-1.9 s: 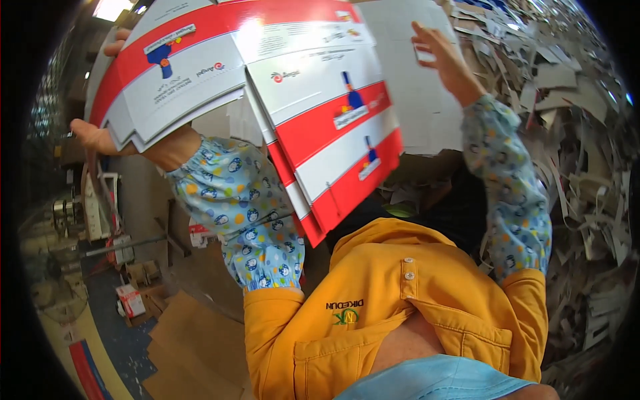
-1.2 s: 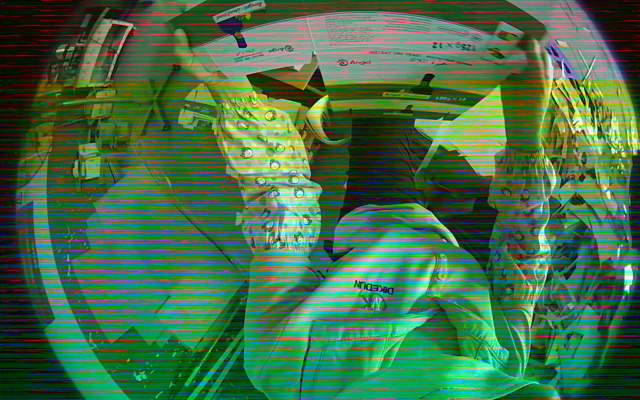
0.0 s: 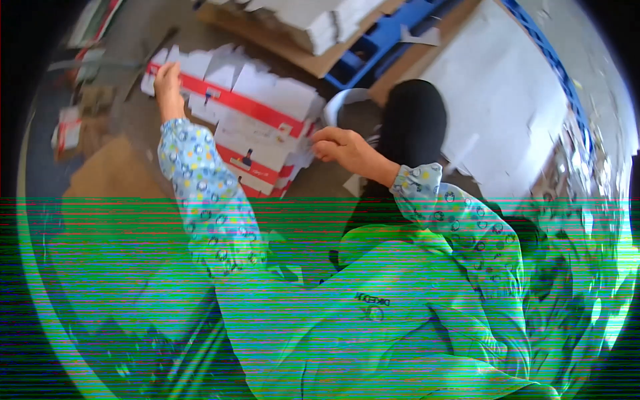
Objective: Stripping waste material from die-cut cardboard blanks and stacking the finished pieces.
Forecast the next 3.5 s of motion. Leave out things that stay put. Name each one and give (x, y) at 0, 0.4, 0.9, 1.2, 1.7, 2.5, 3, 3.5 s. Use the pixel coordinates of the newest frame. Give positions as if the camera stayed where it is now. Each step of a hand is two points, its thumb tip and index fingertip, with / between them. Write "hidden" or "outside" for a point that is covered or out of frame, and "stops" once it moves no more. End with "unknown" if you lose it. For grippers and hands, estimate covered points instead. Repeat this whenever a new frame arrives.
bundle of red and white printed carton blanks: (240, 115) (201, 243) stops
batch of white die-cut cardboard sheets: (492, 100) (492, 100) (492, 100) (492, 100) (492, 100) (310, 60) stops
left hand: (184, 56)/(181, 53) (270, 29)/(268, 22) (354, 158)/(347, 158) (339, 130)/(337, 138) (322, 125)/(329, 127) (320, 118)/(330, 121) (322, 122)/(328, 124) (324, 122)/(331, 126)
right hand: (328, 138)/(324, 137) (444, 76)/(440, 76) (427, 95)/(428, 97) (420, 91)/(424, 94) (424, 87)/(429, 88) (425, 62)/(431, 66) (423, 65)/(428, 66) (422, 64)/(425, 67)

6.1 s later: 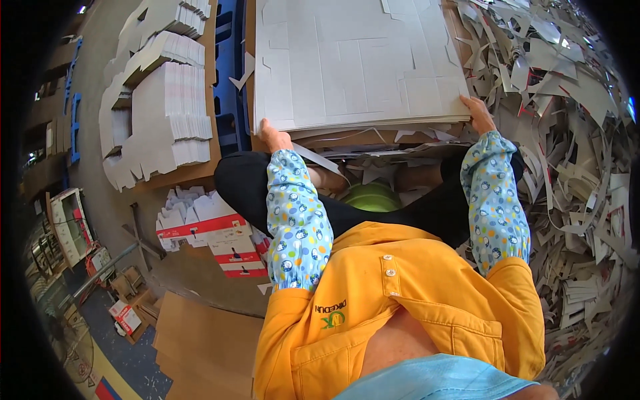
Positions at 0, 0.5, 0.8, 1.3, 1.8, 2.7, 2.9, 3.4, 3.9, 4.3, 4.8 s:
batch of white die-cut cardboard sheets: (355, 58) (346, 61) (342, 68) (350, 72) (337, 75) (331, 92) (334, 88) (327, 90) (330, 96) (357, 144) (321, 155)
long cardboard edge trim strips: hidden hidden hidden hidden hidden (407, 85) (410, 89) (429, 99) hidden hidden hidden
left hand: (264, 119)/(269, 120) (255, 129)/(244, 135) (254, 138)/(246, 137) (270, 144)/(255, 153) (342, 129)/(367, 118) (330, 162)/(332, 160) (325, 161)/(331, 155) (300, 159)/(307, 151) (299, 168)/(305, 161) (335, 219)/(337, 213) (317, 224)/(321, 220)
right hand: (461, 97)/(458, 99) (457, 99)/(458, 94) (442, 108)/(450, 102) (443, 106)/(442, 105) (419, 112)/(417, 113) (393, 98)/(388, 104) (411, 89)/(398, 91) (436, 96)/(436, 114) (489, 80)/(480, 85) (427, 142)/(427, 144) (443, 143)/(437, 153)

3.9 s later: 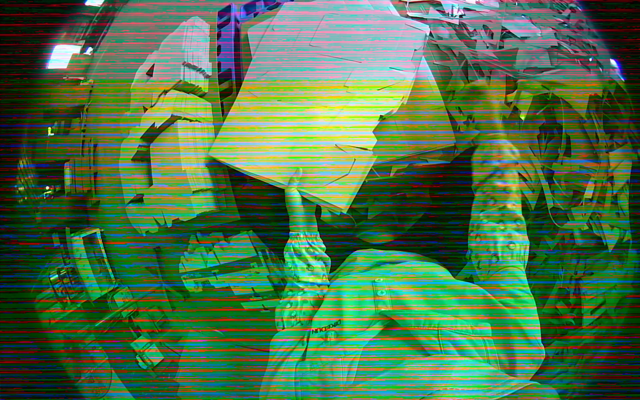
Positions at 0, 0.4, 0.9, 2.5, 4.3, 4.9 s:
batch of white die-cut cardboard sheets: (322, 100) (350, 147) (315, 160) (322, 82) (300, 92) (309, 140)
notched white cardboard offcuts: hidden hidden hidden (326, 186) (307, 171) hidden
wide cardboard corner offcuts: hidden hidden hidden (397, 147) (409, 87) hidden
left hand: (293, 172)/(300, 165) (330, 222)/(332, 216) (313, 227)/(317, 224) (352, 141)/(354, 141) (320, 187)/(318, 179) (355, 145)/(353, 157)
right hand: (480, 80)/(471, 85) (420, 144)/(420, 145) (435, 143)/(430, 154) (375, 132)/(363, 134) (444, 108)/(435, 106) (350, 229)/(349, 232)

